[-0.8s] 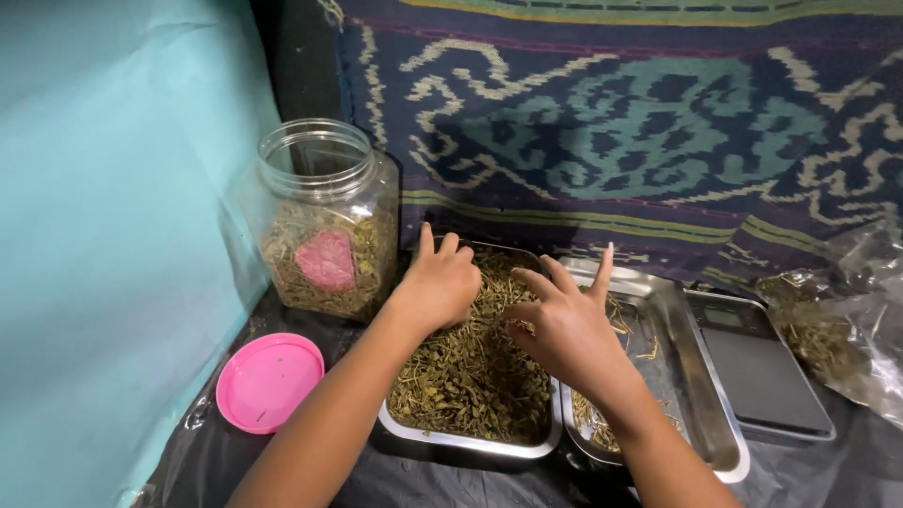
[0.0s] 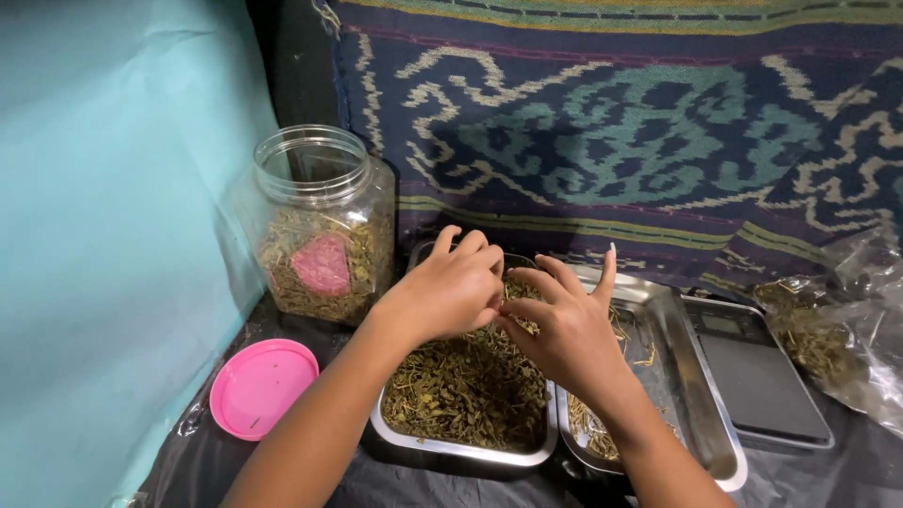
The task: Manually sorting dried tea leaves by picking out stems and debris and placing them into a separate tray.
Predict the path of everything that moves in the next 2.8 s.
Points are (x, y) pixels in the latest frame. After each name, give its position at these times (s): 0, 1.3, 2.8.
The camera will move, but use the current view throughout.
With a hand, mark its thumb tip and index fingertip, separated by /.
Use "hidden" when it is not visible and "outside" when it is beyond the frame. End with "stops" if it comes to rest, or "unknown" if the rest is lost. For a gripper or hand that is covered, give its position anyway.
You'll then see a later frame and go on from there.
small dried tea stem: (499, 312) (524, 320) (511, 320)
left hand: (490, 315)/(477, 307) (462, 314)/(464, 309) (463, 270)/(452, 284)
right hand: (503, 319)/(504, 314) (528, 333)/(528, 324) (512, 330)/(518, 332)

